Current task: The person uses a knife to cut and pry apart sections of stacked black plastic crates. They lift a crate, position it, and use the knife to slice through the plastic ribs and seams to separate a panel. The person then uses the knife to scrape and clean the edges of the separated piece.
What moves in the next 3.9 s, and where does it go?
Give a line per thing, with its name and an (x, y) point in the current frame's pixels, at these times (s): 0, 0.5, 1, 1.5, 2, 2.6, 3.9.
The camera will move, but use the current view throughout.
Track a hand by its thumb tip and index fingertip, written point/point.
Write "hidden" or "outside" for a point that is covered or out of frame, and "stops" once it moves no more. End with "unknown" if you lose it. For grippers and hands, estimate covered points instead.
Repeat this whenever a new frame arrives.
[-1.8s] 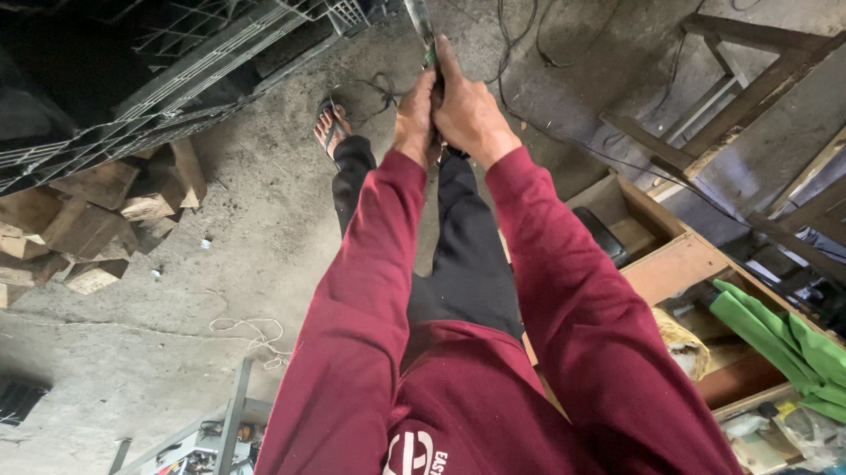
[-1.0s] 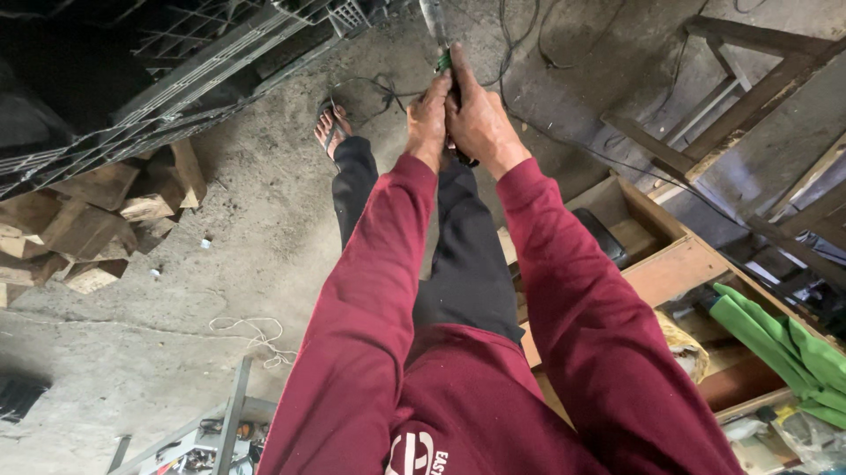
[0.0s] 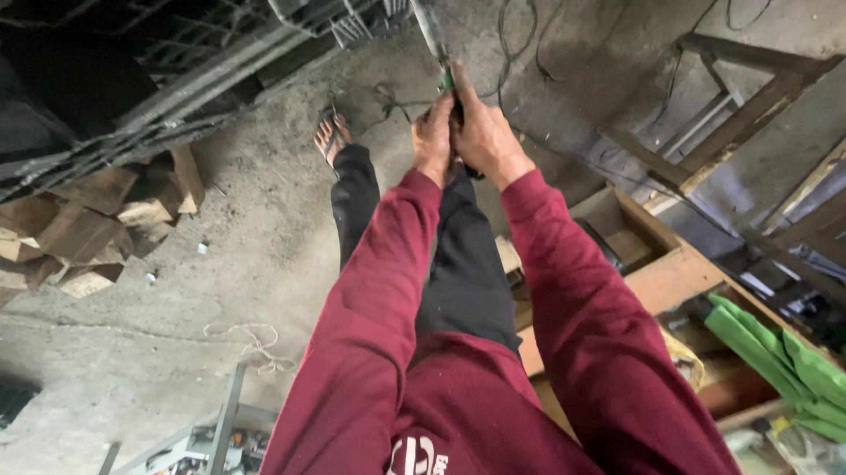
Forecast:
green-handled soldering iron: (444, 74) (441, 85) (438, 77) (431, 64) (449, 92) (452, 71) outside
left hand: (445, 95)/(456, 105) (444, 102)/(453, 119) (435, 101)/(451, 110) (428, 85)/(444, 89) (446, 113)/(460, 117) (454, 94)/(462, 100) outside
right hand: (451, 113)/(462, 55) (453, 124)/(456, 67) (448, 123)/(459, 63) (444, 108)/(452, 48) (456, 132)/(467, 75) (458, 111)/(470, 55) outside

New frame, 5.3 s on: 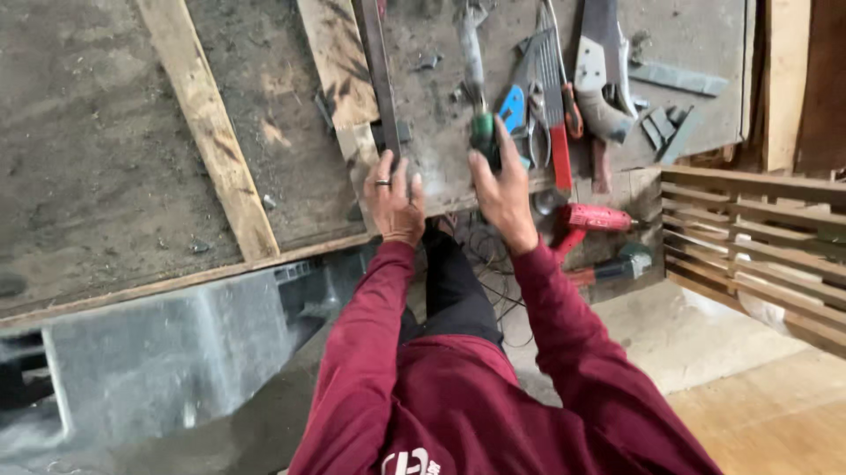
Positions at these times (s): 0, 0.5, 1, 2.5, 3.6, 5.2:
green-handled soldering iron: (480, 108) outside (442, 3) hidden hidden hidden
large dark gray plastic pallet crate: (165, 363) (165, 363) (165, 363) (206, 329) outside outside
left hand: (415, 175)/(402, 158) (416, 160)/(390, 143) (398, 214)/(376, 195) (282, 359)/(262, 334) outside outside
right hand: (475, 156)/(495, 116) (452, 24)/outside (448, 46)/outside (348, 273)/(341, 279) outside/(292, 436) unknown

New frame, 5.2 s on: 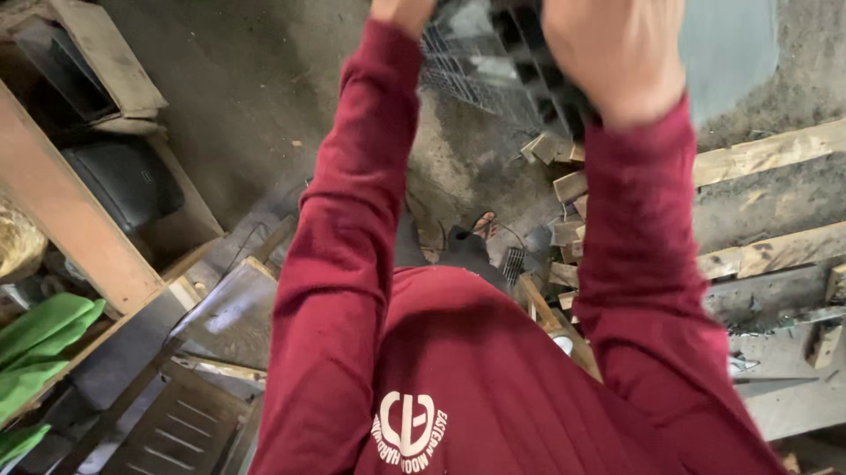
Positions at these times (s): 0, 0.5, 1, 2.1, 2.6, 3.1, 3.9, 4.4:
large dark gray plastic pallet crate: (555, 59) outside outside outside outside outside outside outside
left hand: (403, 21)/(400, 14) outside (303, 61)/(302, 46) outside outside outside (421, 11)/outside outside

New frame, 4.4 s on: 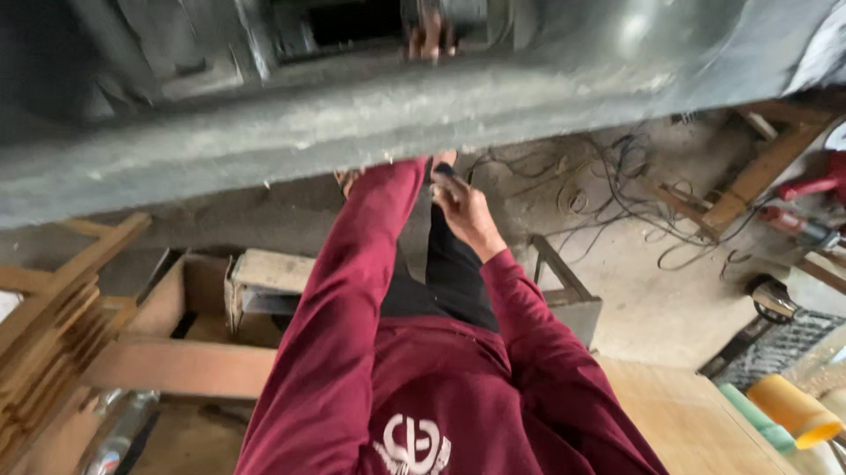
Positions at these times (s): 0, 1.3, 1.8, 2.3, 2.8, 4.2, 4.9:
large dark gray plastic pallet crate: (397, 86) (377, 42) stops
left hand: (458, 38)/(438, 5) (306, 105)/(279, 72) (288, 176)/(284, 166) (212, 131)/(197, 122) (290, 186)/(281, 156) outside outside
right hand: (439, 190)/(438, 175) (371, 203)/(365, 192) (306, 221)/(301, 209) (281, 141)/(282, 123) (314, 192)/(303, 188) outside outside

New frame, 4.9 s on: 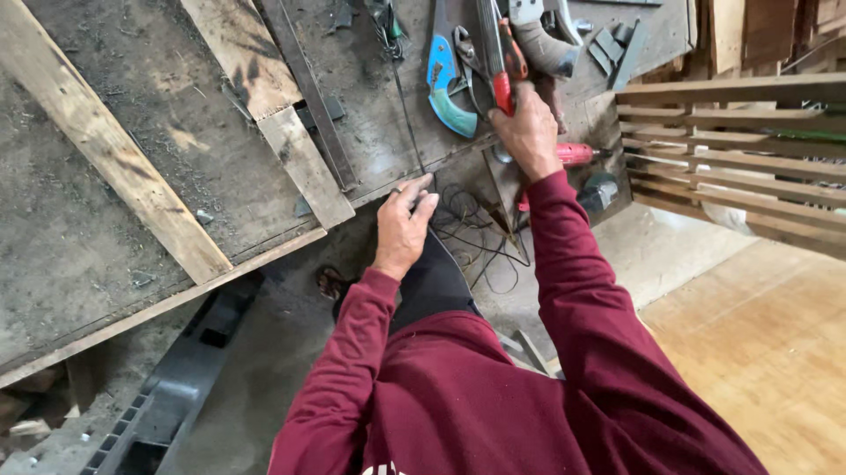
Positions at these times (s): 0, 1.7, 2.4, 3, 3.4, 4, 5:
large dark gray plastic pallet crate: (165, 389) (130, 407) (142, 406) (136, 431) (132, 446) outside outside
red-handled knife: (500, 77) outside hidden hidden hidden hidden hidden
left hand: (432, 196)/(427, 176) outside outside outside outside outside outside
right hand: (499, 109)/(518, 90) outside outside outside outside outside outside

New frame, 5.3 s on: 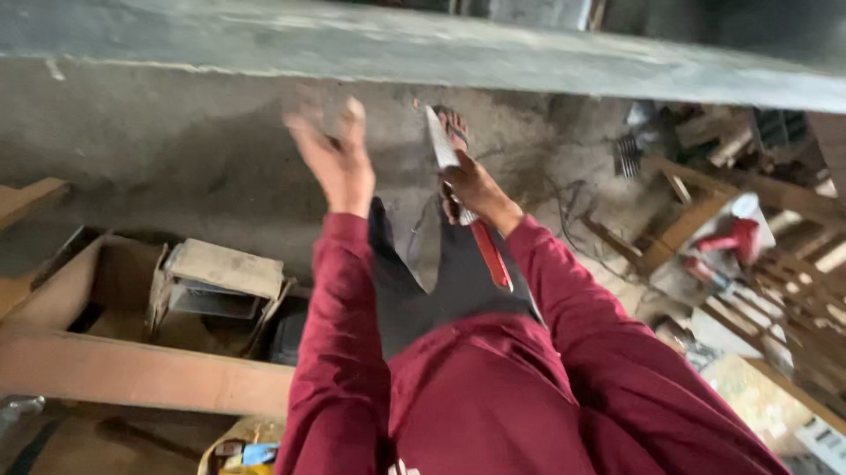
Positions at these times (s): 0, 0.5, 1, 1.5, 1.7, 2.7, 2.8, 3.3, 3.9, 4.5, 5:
large dark gray plastic pallet crate: (463, 42) (463, 42) (463, 42) outside outside outside outside outside outside outside outside
red-handled knife: (467, 205) (681, 159) (585, 76) (499, 0) outside outside outside (480, 10) (559, 83) (638, 155) (475, 144)
left hand: (356, 111)/(315, 100) (525, 154)/(518, 145) (565, 77)/(516, 69) (535, 67)/(492, 56) (539, 69)/(498, 55) (547, 70)/(493, 59) (552, 76)/(501, 60) (549, 69)/(499, 57) (553, 62)/(500, 54) (621, 143)/(595, 138) (499, 107)/(488, 92)
right hand: (440, 172)/(433, 163) (665, 138)/(669, 133) outside outside outside outside outside outside outside (638, 132)/(625, 131) (468, 143)/(463, 113)

